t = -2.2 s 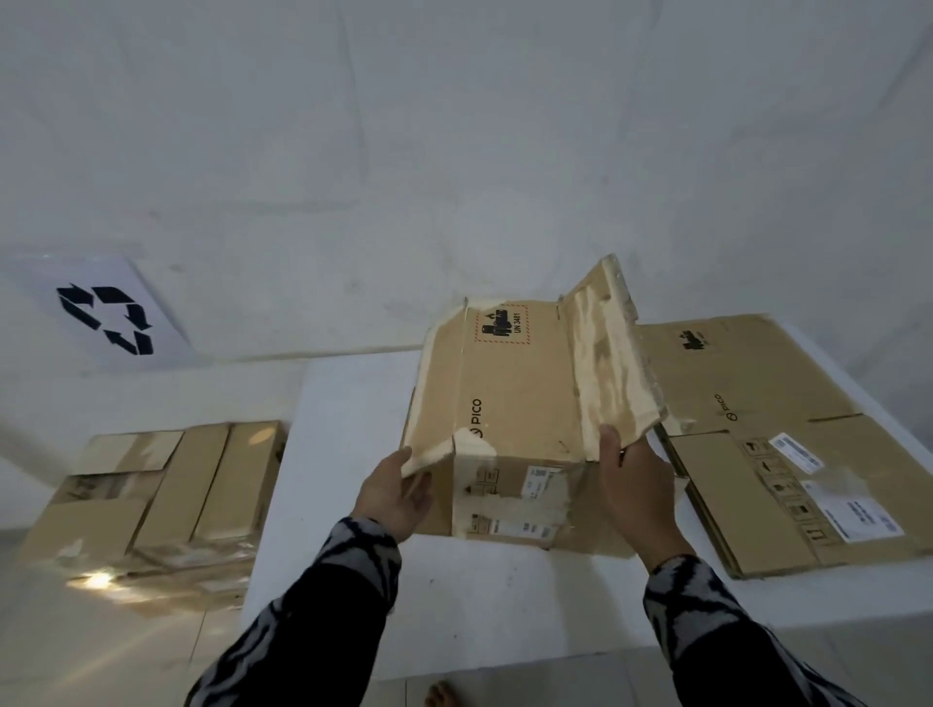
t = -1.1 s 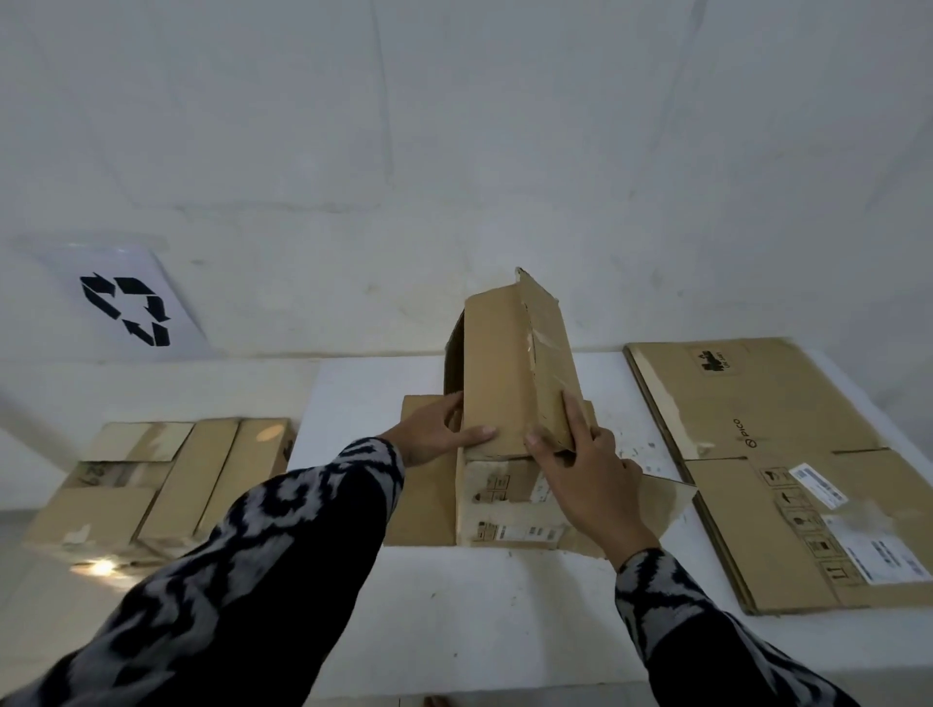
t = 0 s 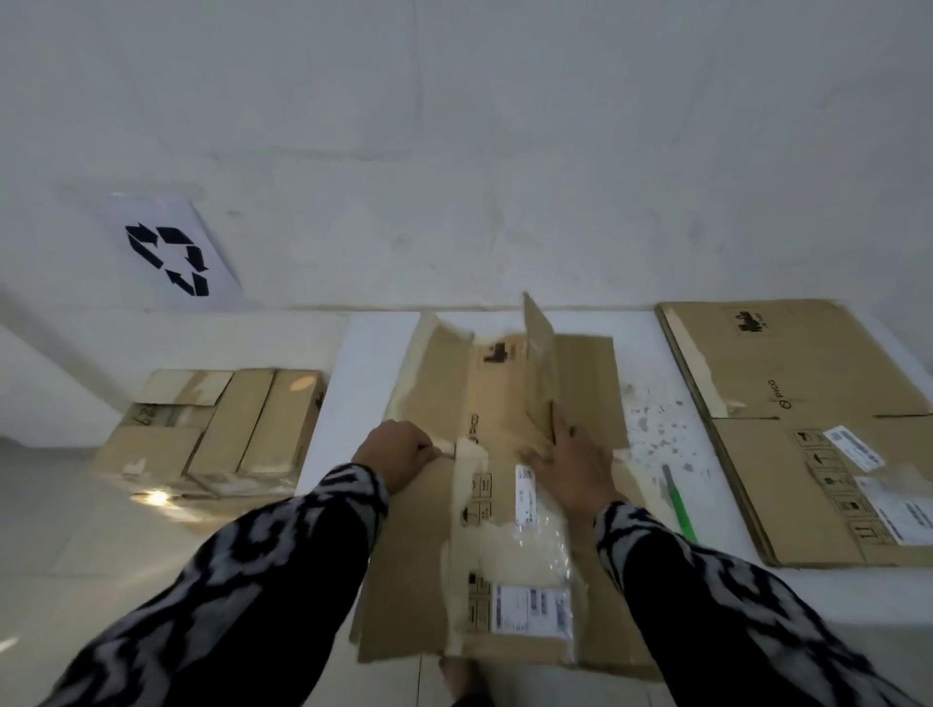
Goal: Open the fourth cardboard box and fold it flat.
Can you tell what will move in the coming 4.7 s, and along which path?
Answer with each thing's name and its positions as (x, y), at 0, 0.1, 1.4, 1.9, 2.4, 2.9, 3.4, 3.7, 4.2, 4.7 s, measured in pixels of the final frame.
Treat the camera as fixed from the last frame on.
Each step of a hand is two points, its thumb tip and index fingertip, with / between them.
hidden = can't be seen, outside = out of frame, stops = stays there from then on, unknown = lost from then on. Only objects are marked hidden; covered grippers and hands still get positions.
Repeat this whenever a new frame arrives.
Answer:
brown PICO cardboard box with torn flaps: (499, 466) (497, 467) (521, 464) (743, 423) (877, 398) (859, 422) (854, 422) (845, 422) stops
left hand: (437, 445)/(424, 459) (437, 447)/(424, 446) (429, 491)/(419, 487) (654, 446)/(630, 444) (810, 421)/(782, 421) (788, 456)/(738, 458) (788, 468)/(748, 471) (782, 468)/(740, 470) (834, 490)/(785, 472) (732, 537)/(712, 519)
right hand: (521, 444)/(558, 397) (527, 458)/(567, 409) (626, 507)/(635, 485) (902, 475)/(888, 461) outside outside outside outside outside (793, 532)/(770, 521)

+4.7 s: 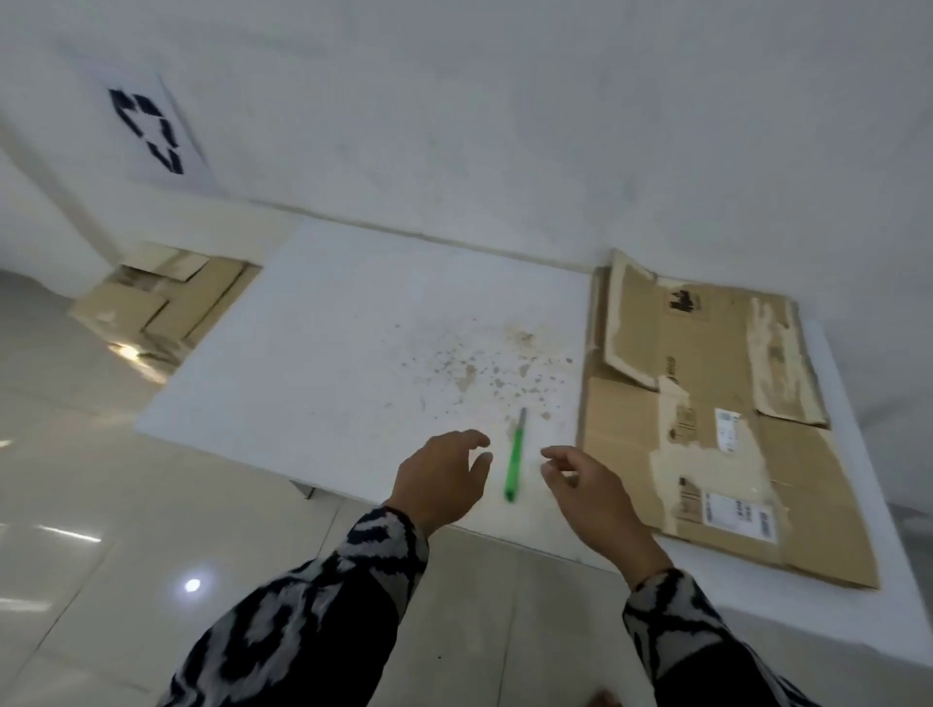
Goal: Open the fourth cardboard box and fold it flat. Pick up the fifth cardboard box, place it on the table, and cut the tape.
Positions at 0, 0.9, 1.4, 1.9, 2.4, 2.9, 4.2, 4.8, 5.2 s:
brown PICO cardboard box with taped seam: (207, 305) (207, 305) (207, 305) (207, 305) (213, 292) (162, 260) (85, 150) (300, 214) (413, 267)
left hand: (486, 446)/(488, 434) (109, 313)/(127, 315) (68, 271)/(84, 277) (149, 313)/(149, 308) (172, 314)/(167, 309) (130, 278)/(141, 272) (81, 169)/(133, 176) (326, 226)/(317, 196) (410, 346)/(421, 318)
right hand: (547, 457)/(538, 448) (185, 300)/(181, 301) (120, 264)/(124, 268) (190, 310)/(197, 317) (210, 315)/(254, 335) (176, 282)/(210, 297) (144, 255)/(220, 233) (356, 313)/(419, 313) (461, 327)/(492, 320)

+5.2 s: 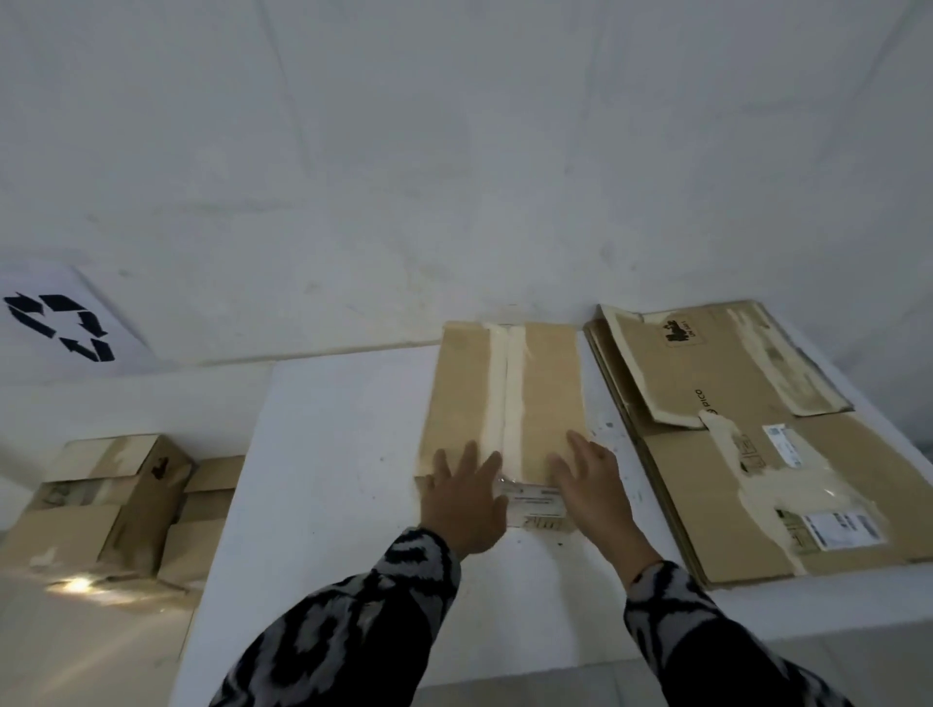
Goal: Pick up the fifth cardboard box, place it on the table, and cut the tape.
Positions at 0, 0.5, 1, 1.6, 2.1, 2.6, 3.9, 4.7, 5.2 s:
brown PICO cardboard box with taped seam: (504, 415) (481, 432) (481, 432) (453, 448) (464, 455) stops
green utility knife: (618, 551) (618, 551) (621, 528) (495, 388) (502, 402) (479, 385) (463, 384) stops
left hand: (507, 490)/(495, 451) (495, 477)/(456, 427) (493, 499)/(451, 449) (432, 402)/(407, 370) (438, 363)/(427, 354) (429, 367)/(430, 358) stops
right hand: (551, 450)/(567, 428) (613, 500)/(615, 497) (620, 534)/(621, 547) (488, 386)/(481, 383) (496, 403)/(488, 402) (476, 385)/(469, 366) (458, 383)/(464, 363) (459, 385)/(460, 381) (457, 385)/(457, 390)

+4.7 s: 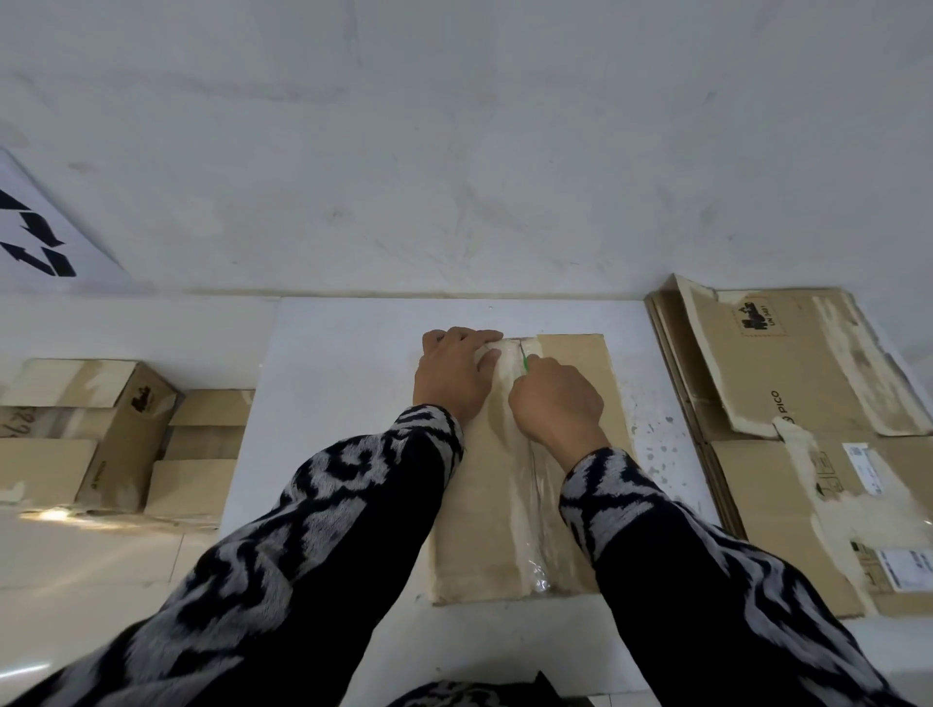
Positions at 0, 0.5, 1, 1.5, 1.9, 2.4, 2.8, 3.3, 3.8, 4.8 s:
green utility knife: (525, 366) (526, 369) (529, 371) (528, 372) (530, 376) (531, 377) (532, 381) (537, 407) (535, 417) (547, 472)
left hand: (491, 346)/(497, 331) (492, 347)/(498, 331) (491, 346)/(498, 330) (492, 346)/(500, 331) (492, 347)/(499, 331) (490, 346)/(499, 330) (489, 344)/(499, 330) (490, 345)/(500, 331) (494, 439)/(489, 394) (492, 440)/(492, 401)
right hand: (532, 379)/(528, 369) (531, 379)/(525, 383) (537, 383)/(530, 379) (536, 386)/(529, 391) (538, 390)/(530, 396) (538, 390)/(535, 401) (537, 394)/(536, 407) (546, 416)/(544, 434) (544, 425)/(532, 406) (566, 481)/(544, 458)

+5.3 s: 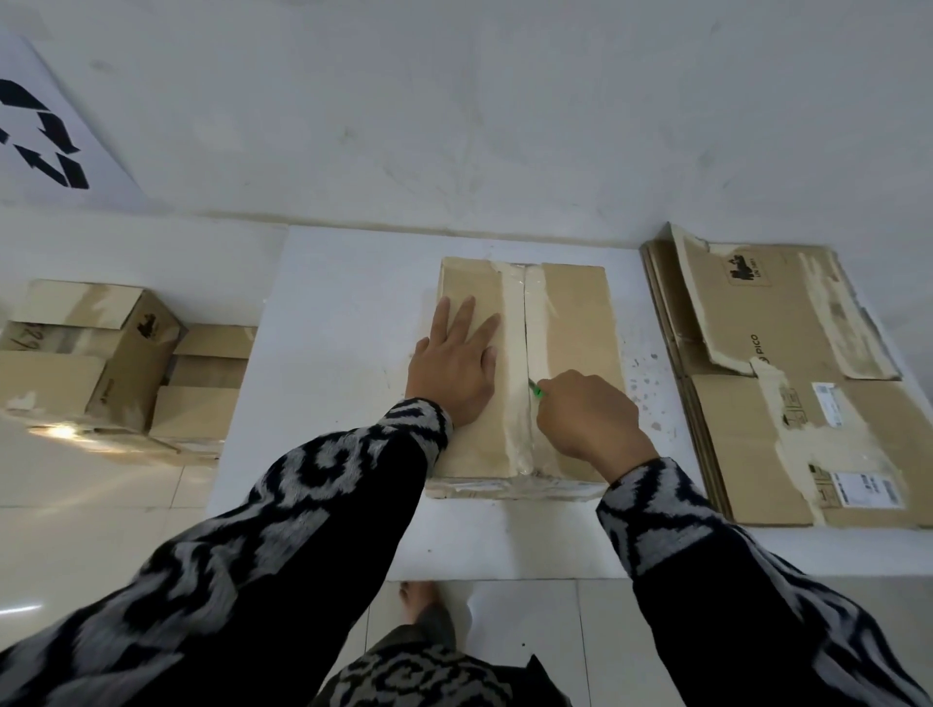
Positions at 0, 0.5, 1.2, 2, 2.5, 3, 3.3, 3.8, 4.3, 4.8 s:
green utility knife: (536, 391) (540, 415) (544, 433) (543, 459) (549, 470) (553, 474) (560, 461) (600, 411) (584, 473) (564, 466)
left hand: (490, 344)/(491, 313) (486, 343)/(490, 311) (493, 413)/(495, 368) (482, 416)/(489, 369) (485, 415)/(491, 369) (490, 413)/(495, 369) (498, 499)/(493, 383) (501, 488)/(498, 388) (518, 487)/(503, 385) (519, 485)/(501, 385)
right hand: (566, 397)/(549, 397) (564, 421)/(545, 415) (573, 449)/(550, 429) (571, 469)/(546, 456) (576, 480)/(552, 478) (584, 485)/(546, 460) (584, 474)/(554, 436) (620, 412)/(590, 387) (603, 480)/(577, 462) (584, 509)/(576, 477)

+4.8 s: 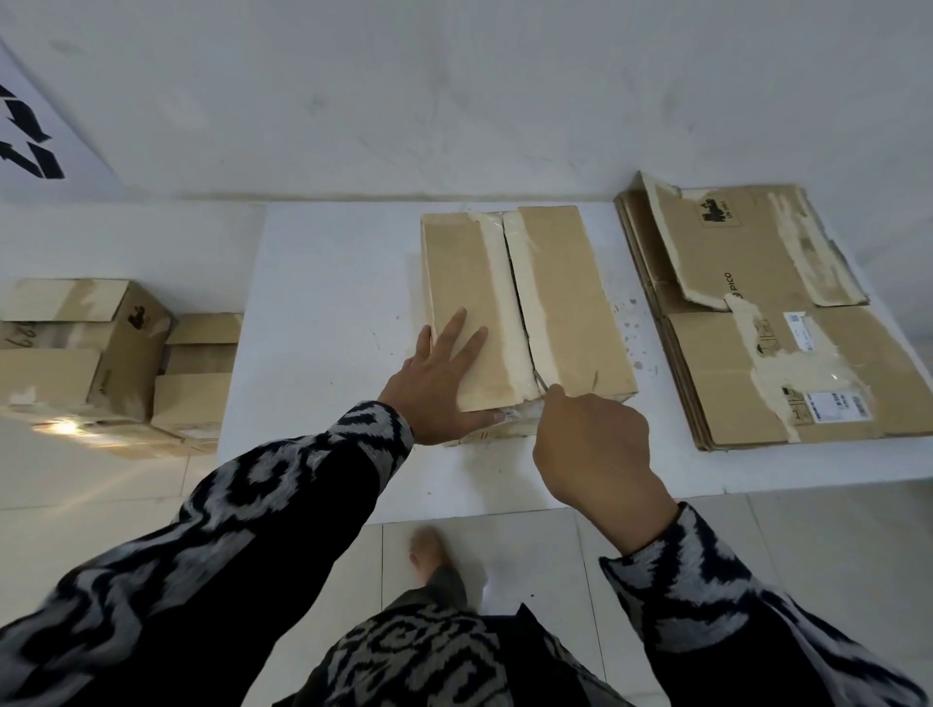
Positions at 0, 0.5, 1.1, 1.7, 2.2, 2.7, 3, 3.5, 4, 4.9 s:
green utility knife: (544, 388) (540, 394) (545, 404) (618, 460) (561, 449) (557, 435) (563, 440) (553, 421) (570, 425) (612, 462)
left hand: (506, 414)/(483, 326) (509, 412)/(482, 326) (508, 416)/(482, 329) (493, 411)/(482, 346) (488, 397)/(480, 388) (486, 396)/(482, 379) (487, 395)/(481, 374) (478, 402)/(478, 360) (482, 402)/(479, 363) (492, 414)/(486, 398)
right hand: (564, 422)/(556, 398) (546, 439)/(554, 370) (578, 421)/(571, 432) (631, 471)/(603, 469) (574, 451)/(558, 427) (572, 438)/(560, 417) (581, 442)/(569, 428) (576, 432)/(563, 415) (589, 432)/(579, 419) (635, 465)/(601, 461)

